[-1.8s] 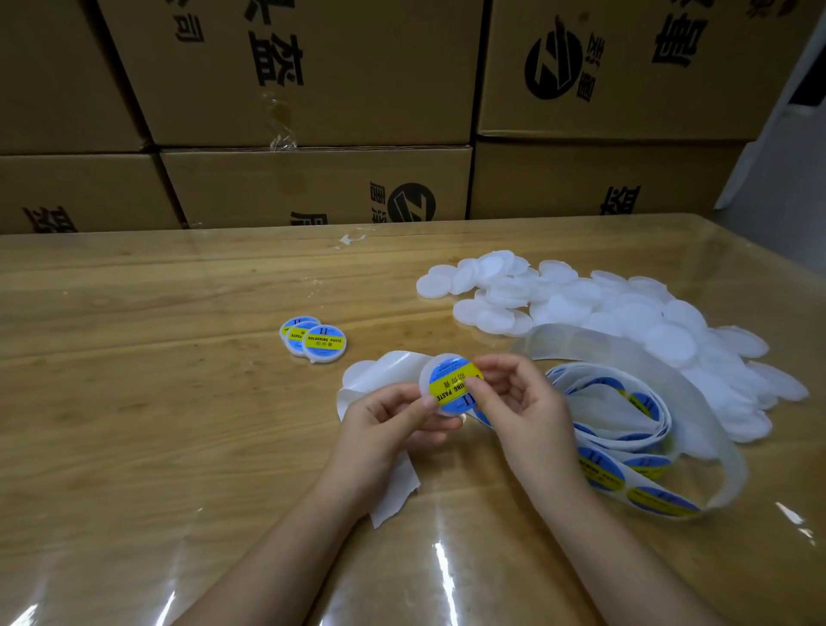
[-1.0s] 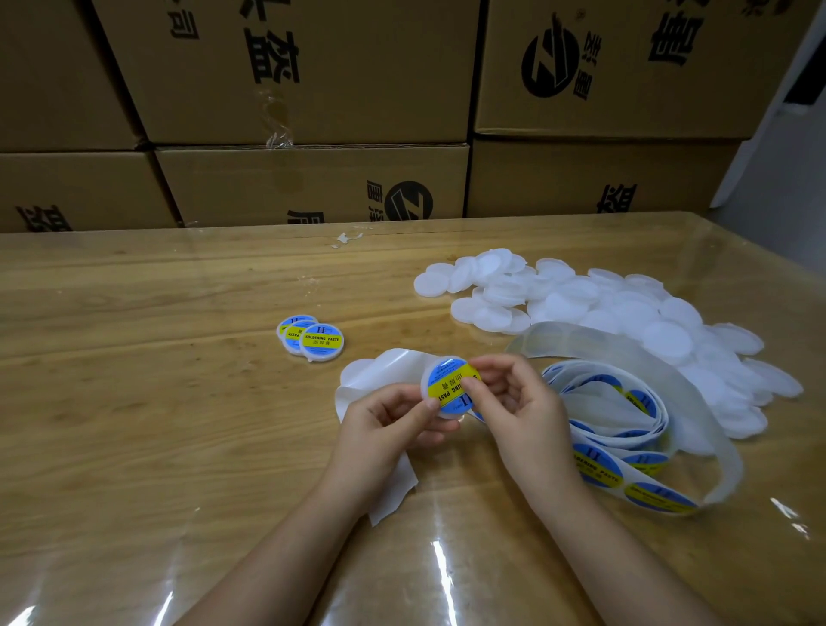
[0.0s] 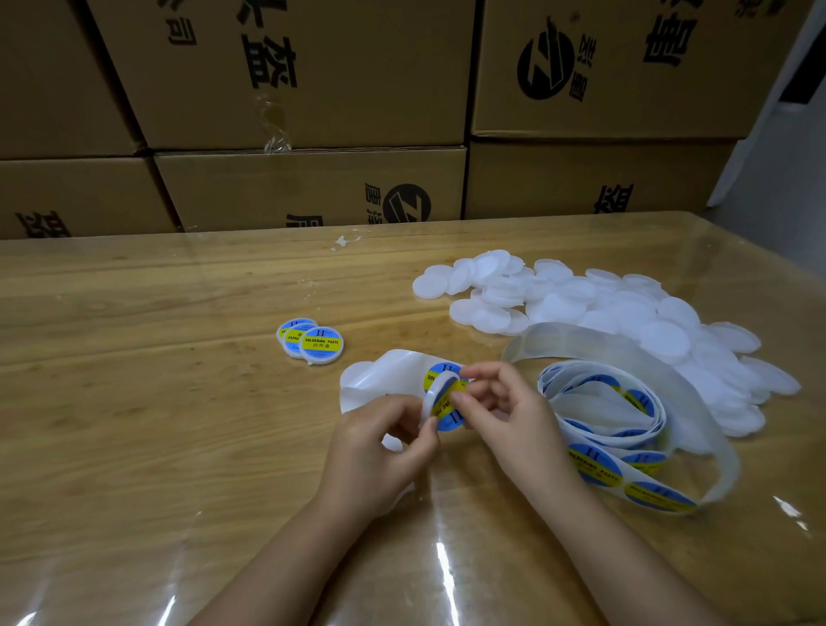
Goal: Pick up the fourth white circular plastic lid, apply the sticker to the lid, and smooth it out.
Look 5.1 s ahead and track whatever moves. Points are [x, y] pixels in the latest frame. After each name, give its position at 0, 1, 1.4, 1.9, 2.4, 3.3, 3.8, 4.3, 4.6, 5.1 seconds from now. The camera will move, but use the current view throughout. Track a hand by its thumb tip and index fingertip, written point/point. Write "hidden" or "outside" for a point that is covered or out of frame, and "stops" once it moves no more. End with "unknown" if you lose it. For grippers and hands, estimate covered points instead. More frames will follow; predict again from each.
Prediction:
white round plastic lid: [439, 399] [436, 415] [441, 443] [401, 414] [404, 419] [425, 437] [429, 446] [414, 430] [402, 420] [437, 408]
blue and yellow round sticker: [448, 398] [437, 415] [441, 443] [401, 414] [406, 419] [426, 437] [429, 445] [414, 430] [402, 420] [437, 408]
left hand: [431, 417]/[429, 425] [413, 381]/[425, 424] [422, 390]/[448, 434] [376, 365]/[403, 411] [388, 365]/[406, 411] [415, 376]/[427, 440] [416, 387]/[437, 442] [397, 370]/[427, 441] [376, 367]/[404, 424] [429, 389]/[422, 412]
right hand: [448, 395]/[458, 378] [414, 442]/[423, 382] [423, 408]/[447, 413] [419, 421]/[402, 379] [402, 436]/[402, 391] [435, 397]/[440, 420] [382, 463]/[433, 422] [432, 396]/[415, 405] [411, 427]/[400, 383] [419, 401]/[433, 380]

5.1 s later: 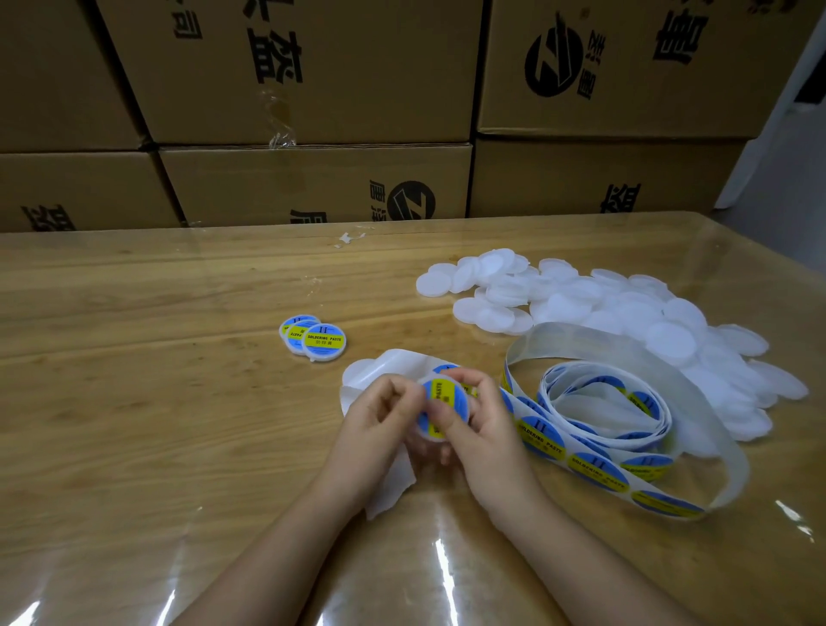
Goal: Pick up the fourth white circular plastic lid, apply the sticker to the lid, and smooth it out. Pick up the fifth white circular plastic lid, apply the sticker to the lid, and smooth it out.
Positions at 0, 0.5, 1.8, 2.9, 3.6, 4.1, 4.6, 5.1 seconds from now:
white round plastic lid: [440, 407] [307, 357] stops
white round plastic lid: [494, 319] [494, 319] [504, 316] [439, 341] [449, 366] [412, 372] [439, 373] [446, 371]
blue and yellow round sticker: [440, 407] [307, 357] stops
blue and yellow round sticker: [447, 372] [447, 372] [474, 385] [439, 403] [450, 395] [416, 426] [403, 437] [403, 440]
blue and yellow round sticker: [495, 402] [495, 402] [508, 405] [489, 421] [492, 422] hidden hidden hidden
left hand: [432, 387]/[425, 410] [294, 363]/[274, 344] [486, 323]/[494, 314] [423, 332]/[398, 362] [433, 363]/[429, 369] [403, 361]/[386, 393] [418, 356]/[422, 385] [428, 369]/[433, 384]
right hand: [421, 400]/[436, 378] [423, 415]/[416, 382] [423, 423]/[422, 450] [408, 419]/[416, 449] [407, 423]/[415, 450] [435, 408]/[429, 391] [423, 421]/[427, 421] [421, 419]/[423, 418]

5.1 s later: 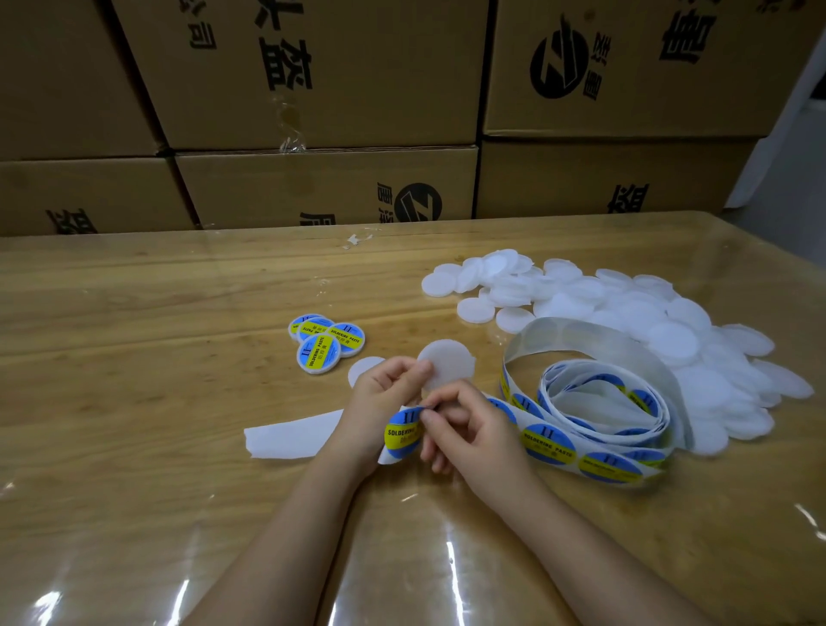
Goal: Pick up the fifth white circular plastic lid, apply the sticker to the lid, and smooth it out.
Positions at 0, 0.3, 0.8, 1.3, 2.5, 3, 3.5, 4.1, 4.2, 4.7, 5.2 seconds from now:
white round plastic lid: [445, 367] [448, 369] [451, 374] [436, 360] [452, 364] [458, 369] [446, 365] [458, 375] [458, 373] [451, 379] [469, 410]
blue and yellow round sticker: [404, 432] [405, 436] [412, 444] [462, 351] [456, 367] [463, 372] [447, 365] [460, 375] [459, 373] [451, 379] [470, 410]
left hand: [430, 366]/[434, 380] [434, 366]/[433, 388] [439, 364]/[434, 393] [422, 360]/[434, 372] [440, 370]/[453, 370] [447, 380]/[459, 379] [430, 368]/[445, 378] [433, 375]/[448, 393] [430, 371]/[448, 386] [427, 352]/[449, 371] [451, 367]/[473, 397]
right hand: [423, 414]/[424, 413] [416, 421]/[407, 389] [419, 416]/[409, 410] [483, 362]/[481, 362] [477, 370]/[477, 368] [476, 372]/[479, 372] [466, 370]/[483, 364] [437, 388]/[460, 349] [441, 386]/[459, 344] [473, 368]/[464, 367] [459, 375]/[477, 387]

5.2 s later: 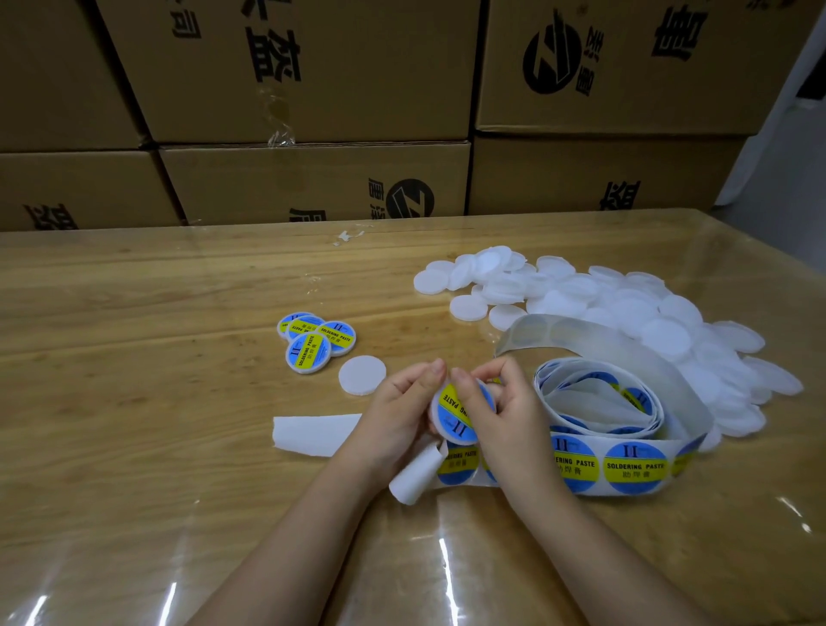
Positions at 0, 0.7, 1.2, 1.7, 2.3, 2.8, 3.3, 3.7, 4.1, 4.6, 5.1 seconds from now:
white round plastic lid: [462, 410] [444, 415] [419, 391] [436, 398] [440, 371] [440, 376] [448, 388] [452, 379] [440, 374] [445, 369] [312, 337]
blue and yellow round sticker: [463, 410] [444, 415] [419, 391] [436, 398] [440, 371] [440, 376] [448, 388] [452, 379] [440, 374] [445, 369] [312, 337]
blue and yellow round sticker: [457, 463] [457, 463] [457, 463] [457, 463] [457, 463] [457, 463] [457, 463] [457, 463] [457, 463] [457, 463] [443, 449]
left hand: [444, 366]/[466, 397] [440, 361]/[445, 401] [405, 344]/[422, 384] [418, 345]/[430, 390] [446, 371]/[446, 375] [426, 355]/[441, 374] [444, 362]/[457, 380] [463, 401]/[449, 355] [427, 364]/[439, 351] [449, 392]/[431, 360] [294, 340]/[291, 323]
right hand: [452, 375]/[470, 387] [447, 375]/[442, 402] [430, 401]/[421, 355] [409, 411]/[421, 375] [440, 384]/[441, 345] [456, 376]/[438, 356] [463, 367]/[457, 388] [468, 362]/[466, 384] [439, 388]/[440, 359] [472, 363]/[454, 378] [404, 434]/[400, 410]

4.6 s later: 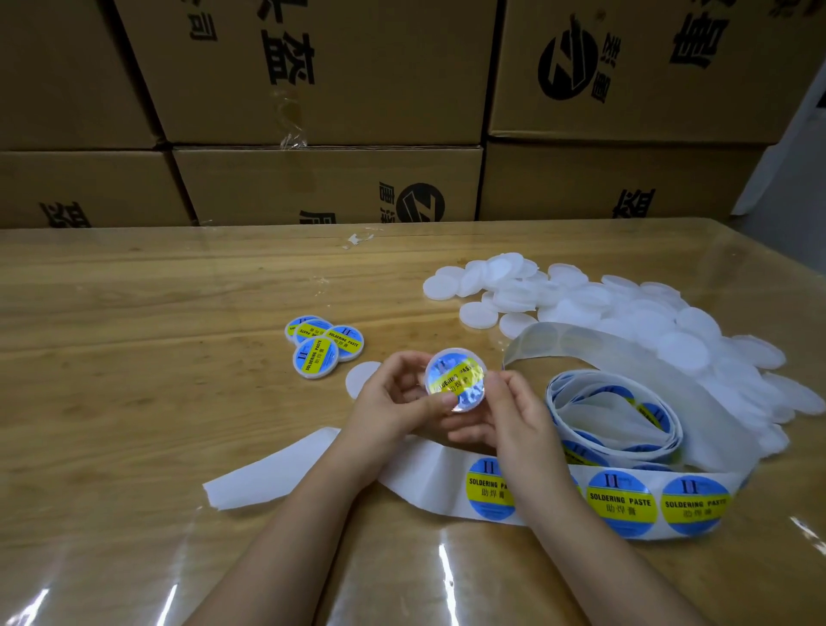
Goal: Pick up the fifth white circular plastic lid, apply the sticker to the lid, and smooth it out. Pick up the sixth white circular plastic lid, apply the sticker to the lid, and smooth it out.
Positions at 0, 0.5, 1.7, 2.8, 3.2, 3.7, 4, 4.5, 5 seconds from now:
white round plastic lid: [456, 379] [319, 342] hidden [329, 361] stops
blue and yellow round sticker: [456, 379] [319, 342] hidden [329, 359] stops
blue and yellow round sticker: [490, 488] [463, 465] [461, 467] [364, 435] [391, 447] [390, 460] [389, 459] [409, 462] [423, 390]
left hand: [459, 403]/[440, 368] [302, 344]/[299, 327] [376, 355]/[376, 350] [372, 368]/[368, 379] [407, 373]/[418, 381] [415, 370]/[428, 381] [435, 381]/[448, 392] [425, 384]/[437, 395] [375, 380]/[363, 365]
right hand: [483, 373]/[464, 389] [412, 445]/[408, 420] [416, 449]/[408, 432] [467, 430]/[445, 405] [429, 436]/[425, 414] [409, 452]/[419, 443] [407, 455]/[398, 413] [426, 429]/[418, 429] [452, 398]/[444, 399]

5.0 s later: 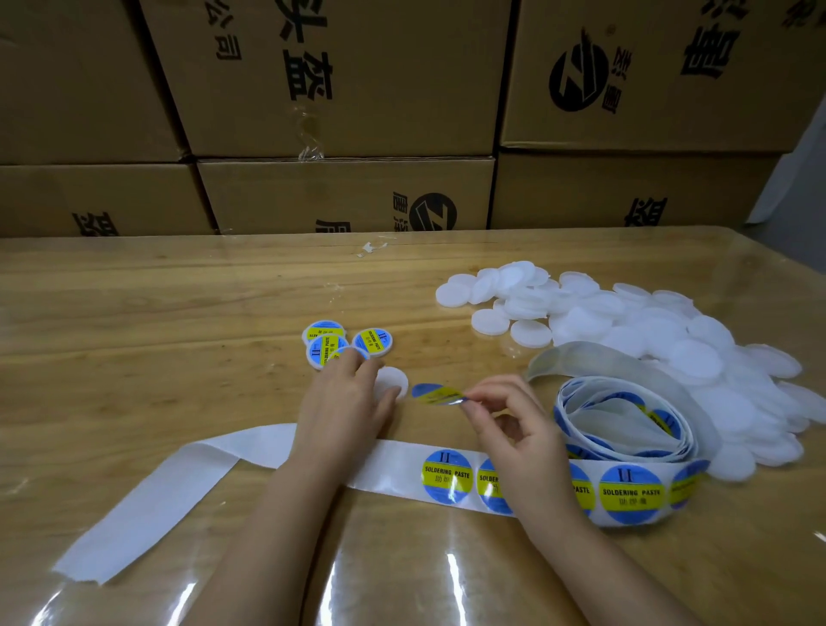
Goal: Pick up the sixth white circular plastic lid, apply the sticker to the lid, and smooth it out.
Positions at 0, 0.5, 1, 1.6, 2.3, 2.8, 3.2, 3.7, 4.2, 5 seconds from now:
white round plastic lid: [387, 383] [411, 403] [441, 372] [454, 386] [459, 386] [448, 393] [442, 398] [474, 426] [451, 412] [443, 402]
blue and yellow round sticker: [438, 394] [448, 388] [460, 381] [461, 389] [462, 391] [449, 397] [443, 400] [473, 426] [451, 414] [440, 404]
left hand: [390, 384]/[378, 369] [423, 409]/[414, 369] [425, 372]/[431, 378] [436, 387]/[442, 384] [443, 389]/[448, 386] [439, 390]/[436, 393] [428, 366]/[446, 392] [464, 382]/[465, 426] [440, 364]/[465, 405] [437, 353]/[466, 387]
right hand: [465, 401]/[458, 402] [474, 395]/[467, 394] [482, 389]/[479, 391] [478, 390]/[475, 394] [479, 393]/[477, 397] [462, 400]/[488, 419] [456, 409]/[466, 382] [449, 420]/[463, 397] [472, 397]/[452, 392] [456, 405]/[452, 379]

